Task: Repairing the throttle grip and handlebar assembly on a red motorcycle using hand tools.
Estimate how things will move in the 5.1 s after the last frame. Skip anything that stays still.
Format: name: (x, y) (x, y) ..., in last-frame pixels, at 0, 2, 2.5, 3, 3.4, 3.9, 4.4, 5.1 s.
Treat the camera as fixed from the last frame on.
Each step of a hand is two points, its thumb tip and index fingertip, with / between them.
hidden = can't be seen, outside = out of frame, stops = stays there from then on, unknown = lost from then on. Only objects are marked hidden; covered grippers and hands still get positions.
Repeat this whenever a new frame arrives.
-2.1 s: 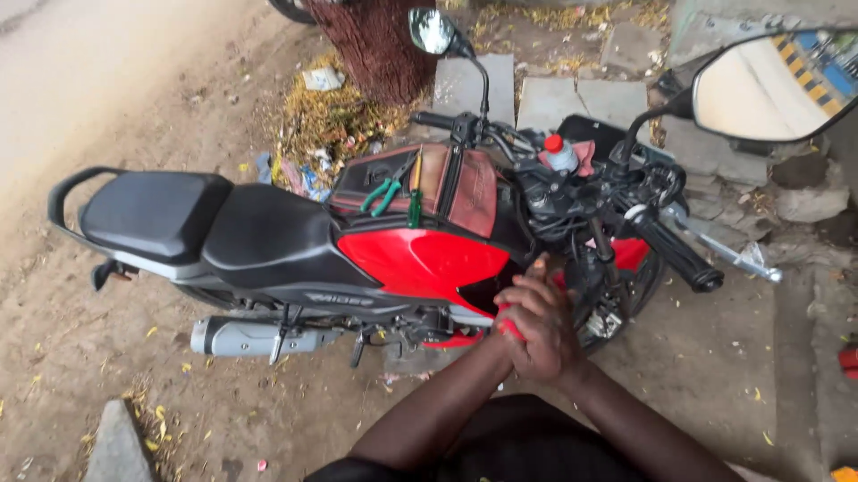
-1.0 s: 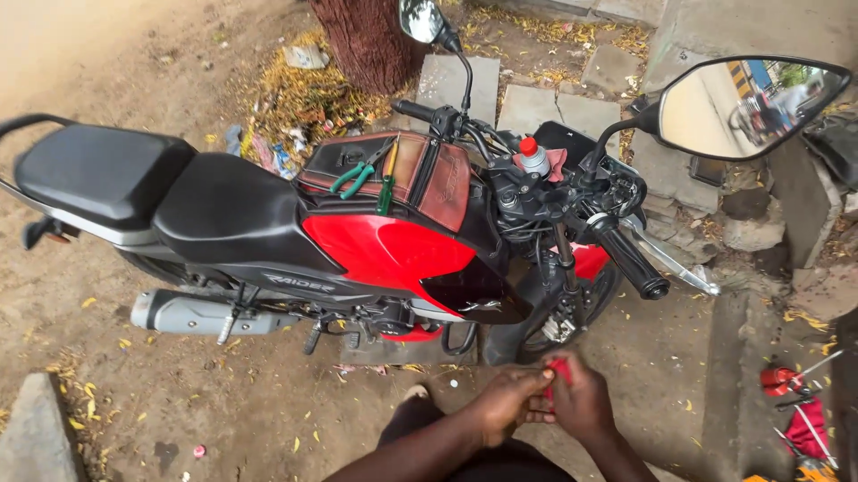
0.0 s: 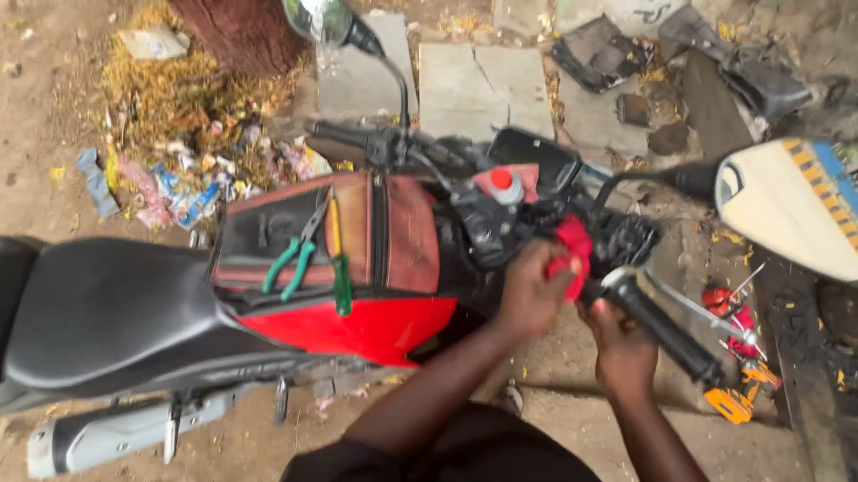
red cloth rag: (572, 254) hidden hidden (508, 358) (555, 358) (558, 348) (555, 345) (551, 338)
black handlebar switch housing: (617, 246) (617, 246) (617, 246) (617, 246) (617, 246) (585, 266) (570, 288) (559, 282)
right hand: (600, 303)/(601, 299) (602, 348)/(612, 324) unknown

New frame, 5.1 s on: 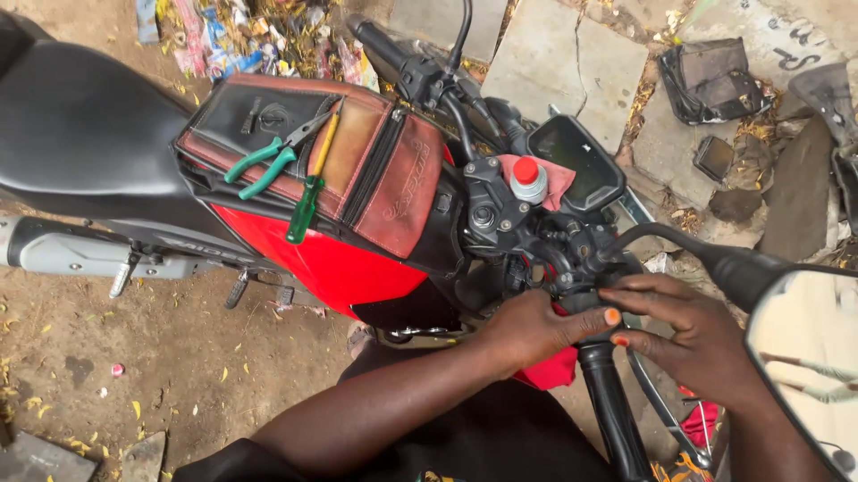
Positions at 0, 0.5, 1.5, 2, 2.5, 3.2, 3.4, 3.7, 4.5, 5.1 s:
red cloth rag: (550, 368) (555, 368) (555, 391) (549, 370) (566, 340) (553, 319) (552, 339) (557, 365) (558, 387) (569, 398)
black handlebar switch housing: (587, 313) (590, 314) (582, 318) (594, 326) (625, 366) (619, 361) (611, 356) (612, 352) (595, 342) (602, 345)
left hand: (611, 329)/(569, 330) (604, 307)/(570, 316) (603, 341)/(587, 326) (574, 301)/(584, 307) (590, 322)/(574, 324) (572, 288)/(589, 290) (581, 301)/(573, 309) (596, 302)/(598, 313) (608, 320)/(610, 342) (605, 321)/(619, 339)
right hand: (622, 343)/(609, 297) (623, 335)/(613, 295) (622, 349)/(608, 308) (620, 345)/(605, 294) (662, 407)/(655, 350) (665, 392)/(662, 348) (648, 385)/(641, 336) (639, 374)/(634, 324) (637, 370)/(633, 328) (648, 374)/(641, 335)

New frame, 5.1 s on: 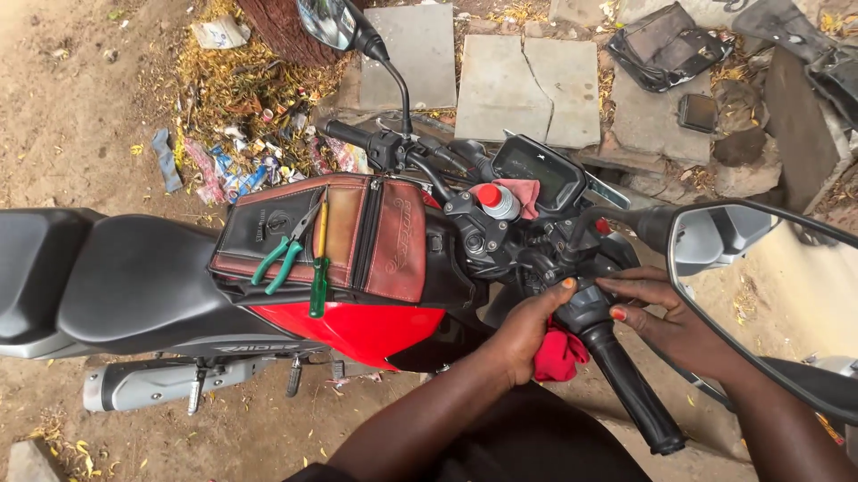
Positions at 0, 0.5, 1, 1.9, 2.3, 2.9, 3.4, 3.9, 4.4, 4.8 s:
red cloth rag: (558, 355) (557, 352) (559, 354) (540, 354) (549, 358) (487, 371) (485, 356) (200, 313) (232, 253) (252, 247)
green-handled screwdriver with yellow shaft: (320, 252) (320, 252) (320, 252) (320, 252) (320, 252) (320, 252) (320, 252) (320, 252) (382, 251) (410, 305)
left hand: (563, 281)/(585, 294) (569, 278)/(587, 298) (569, 282)/(587, 300) (564, 285)/(574, 288) (581, 294)/(586, 297) (462, 342)/(503, 352) (453, 457)/(466, 407) (187, 315)/(180, 294) (233, 206)/(217, 194) (276, 214)/(274, 206)
right hand: (614, 314)/(600, 285) (608, 314)/(596, 286) (616, 314)/(603, 286) (662, 260)/(652, 244) (680, 316)/(671, 308) (464, 407)/(474, 354) (475, 362)/(472, 361) (297, 306)/(321, 271) (346, 271)/(371, 259) (382, 317)/(398, 304)

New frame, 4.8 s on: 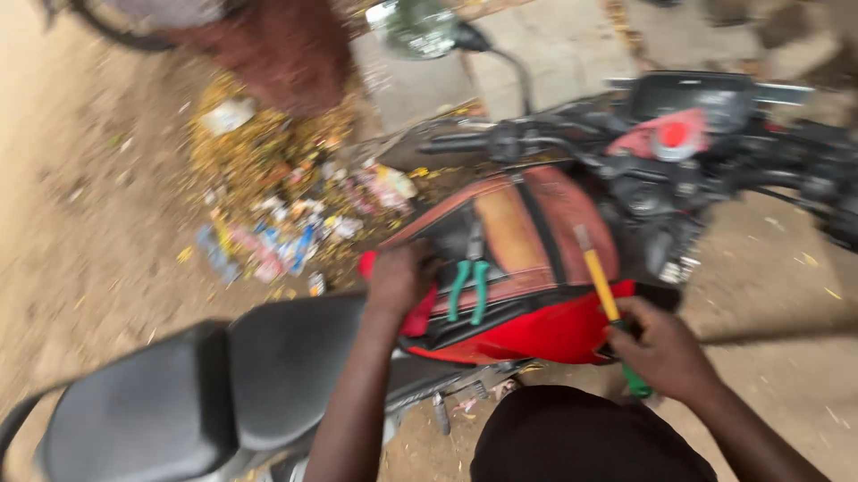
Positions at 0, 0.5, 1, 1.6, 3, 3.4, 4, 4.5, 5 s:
green-handled screwdriver with yellow shaft: (610, 308) (624, 338) (640, 378) (736, 401) (710, 325) (723, 392) (721, 429) (722, 430) (733, 350)
left hand: (440, 264)/(432, 257) (428, 237)/(424, 236) (584, 378)/(602, 394) (691, 402)/(706, 415) (672, 417)/(647, 408) (646, 400)/(620, 382) (658, 451)/(637, 430) (686, 461)/(655, 447) (690, 393)/(675, 393)
right hand: (607, 329)/(610, 310) (633, 370)/(626, 342) (641, 411)/(630, 387) (759, 434)/(763, 420) (794, 361)/(763, 342) (777, 420)/(742, 382) (794, 437)/(752, 416) (763, 409)/(742, 385) (741, 378)/(716, 372)

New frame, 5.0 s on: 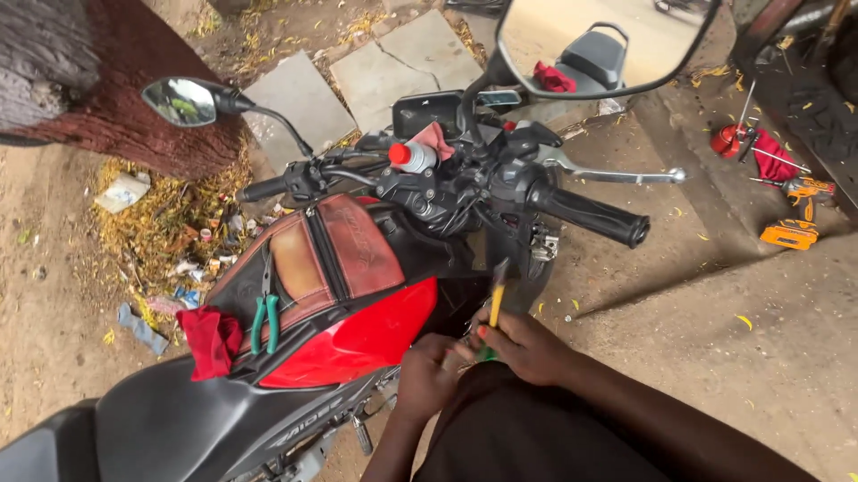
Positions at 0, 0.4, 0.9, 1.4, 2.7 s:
green-handled screwdriver with yellow shaft: (495, 311) (535, 327) (540, 328) (530, 320) (541, 317)
left hand: (463, 356)/(457, 359) (449, 345)/(459, 337) (469, 286)/(468, 289) (467, 261)/(475, 261) (508, 249)/(516, 240)
right hand: (482, 334)/(475, 333) (543, 350)/(542, 346) (556, 355)/(550, 350) (539, 344)/(526, 331) (546, 333)/(538, 333)

